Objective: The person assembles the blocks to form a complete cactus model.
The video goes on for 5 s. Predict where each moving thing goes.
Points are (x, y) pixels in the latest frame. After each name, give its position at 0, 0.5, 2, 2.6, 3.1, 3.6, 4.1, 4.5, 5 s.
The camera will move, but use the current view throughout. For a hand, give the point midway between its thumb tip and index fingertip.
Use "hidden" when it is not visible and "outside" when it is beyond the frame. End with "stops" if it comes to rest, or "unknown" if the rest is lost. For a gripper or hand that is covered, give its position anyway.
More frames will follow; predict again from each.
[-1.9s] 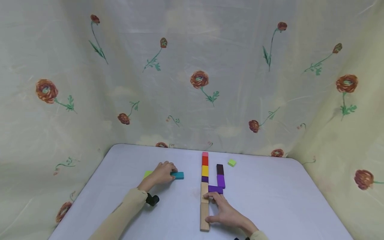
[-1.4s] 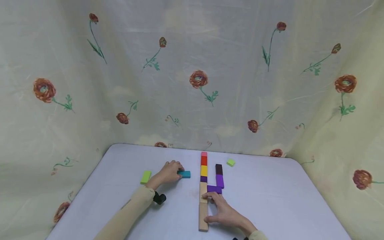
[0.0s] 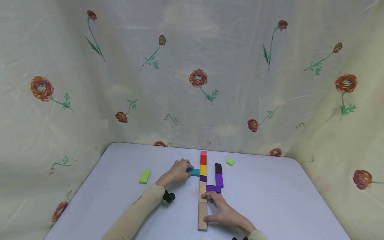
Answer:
long lime green block: (145, 177) (145, 177) (145, 177) (145, 177) (145, 176) (145, 176) (148, 173) (154, 170) (167, 166)
left hand: (197, 168) (197, 168) (169, 162) (154, 169) (153, 173) (153, 172) (156, 170) (162, 167) (173, 163)

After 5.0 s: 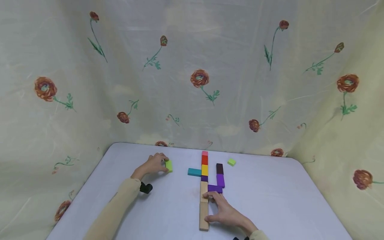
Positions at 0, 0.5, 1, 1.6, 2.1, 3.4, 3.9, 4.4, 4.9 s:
long lime green block: (169, 166) (179, 162) (186, 161) (188, 163) stops
left hand: (174, 163) (185, 160) (191, 159) (193, 159) (193, 160) (195, 159) (204, 178) (208, 196) (208, 196)
right hand: (206, 201) (206, 201) (206, 201) (206, 200) (206, 200) (207, 197) (211, 189) (216, 186) (221, 182)

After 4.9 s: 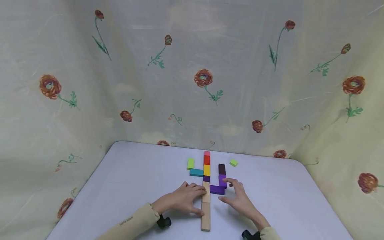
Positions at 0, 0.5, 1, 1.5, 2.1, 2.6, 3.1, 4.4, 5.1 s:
small lime green block: (234, 163) (234, 163) (234, 163) (234, 163) (233, 162) (233, 162) (233, 162) (199, 155) (198, 157)
right hand: (223, 183) (236, 168) (239, 162) (238, 160) (237, 160) (237, 161) (237, 160) (205, 153) (203, 153)

